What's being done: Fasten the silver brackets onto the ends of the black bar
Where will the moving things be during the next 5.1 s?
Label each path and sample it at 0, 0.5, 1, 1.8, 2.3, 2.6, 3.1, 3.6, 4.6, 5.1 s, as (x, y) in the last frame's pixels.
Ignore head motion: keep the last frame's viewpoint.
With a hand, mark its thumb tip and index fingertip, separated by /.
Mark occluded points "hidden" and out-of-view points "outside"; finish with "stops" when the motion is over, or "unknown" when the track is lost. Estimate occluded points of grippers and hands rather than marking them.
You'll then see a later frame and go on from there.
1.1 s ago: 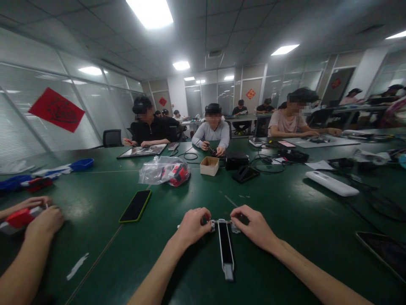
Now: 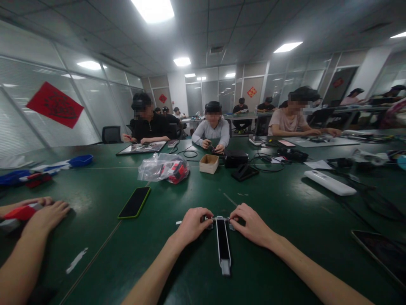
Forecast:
left hand: (212, 220)/(214, 219) (212, 221)/(215, 217) (203, 214)/(207, 209) (207, 217)/(208, 217) (210, 220)/(210, 220) stops
right hand: (231, 220)/(230, 221) (231, 220)/(229, 221) (244, 211)/(240, 207) (234, 219)/(232, 217) (232, 221)/(231, 221) (232, 220)/(231, 221) (232, 220)/(231, 221) (232, 219)/(231, 221) (234, 216)/(231, 220) (235, 217)/(231, 219)

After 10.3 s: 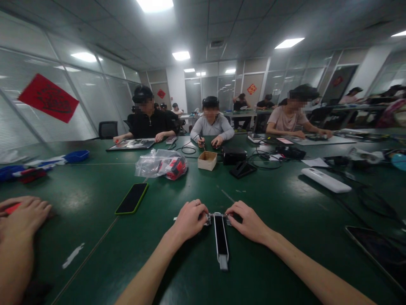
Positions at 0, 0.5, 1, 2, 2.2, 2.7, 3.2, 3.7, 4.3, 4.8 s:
black bar with white frame and silver brackets: (221, 238) (221, 238) (221, 239) (221, 239) (221, 238) (220, 238) (217, 235) (218, 232) (258, 196) (306, 193)
left hand: (205, 214)/(208, 216) (204, 214)/(208, 215) (204, 214)/(208, 214) (207, 216)/(208, 216) (207, 216)/(208, 217) (204, 211)/(205, 213) (200, 205)/(201, 206) stops
right hand: (229, 216)/(226, 217) (230, 216)/(226, 218) (229, 216)/(226, 217) (229, 216)/(226, 217) (229, 216)/(226, 217) (229, 215)/(226, 213) (212, 230)/(218, 223) (215, 232)/(217, 222) (259, 199)/(263, 198) (305, 194)/(311, 196)

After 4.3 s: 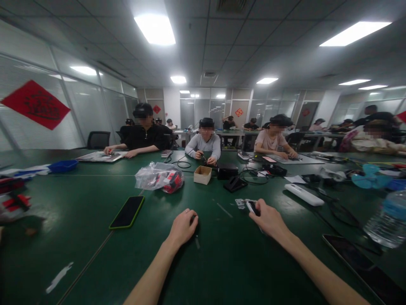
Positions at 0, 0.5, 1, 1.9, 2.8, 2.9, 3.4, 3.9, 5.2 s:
black bar with white frame and silver brackets: (252, 208) (291, 207) (285, 203) (277, 200) (278, 200) (278, 200) hidden hidden hidden
right hand: (253, 211)/(256, 210) (290, 207)/(295, 209) (287, 203)/(289, 201) (279, 198)/(278, 197) stops

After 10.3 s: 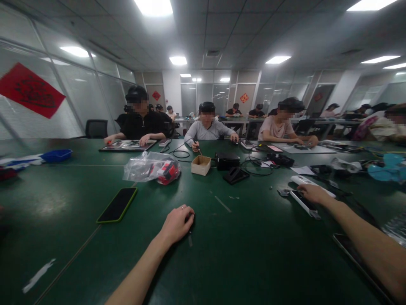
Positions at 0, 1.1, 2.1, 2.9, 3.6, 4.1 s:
black bar with white frame and silver brackets: (303, 203) (303, 203) (294, 198) stops

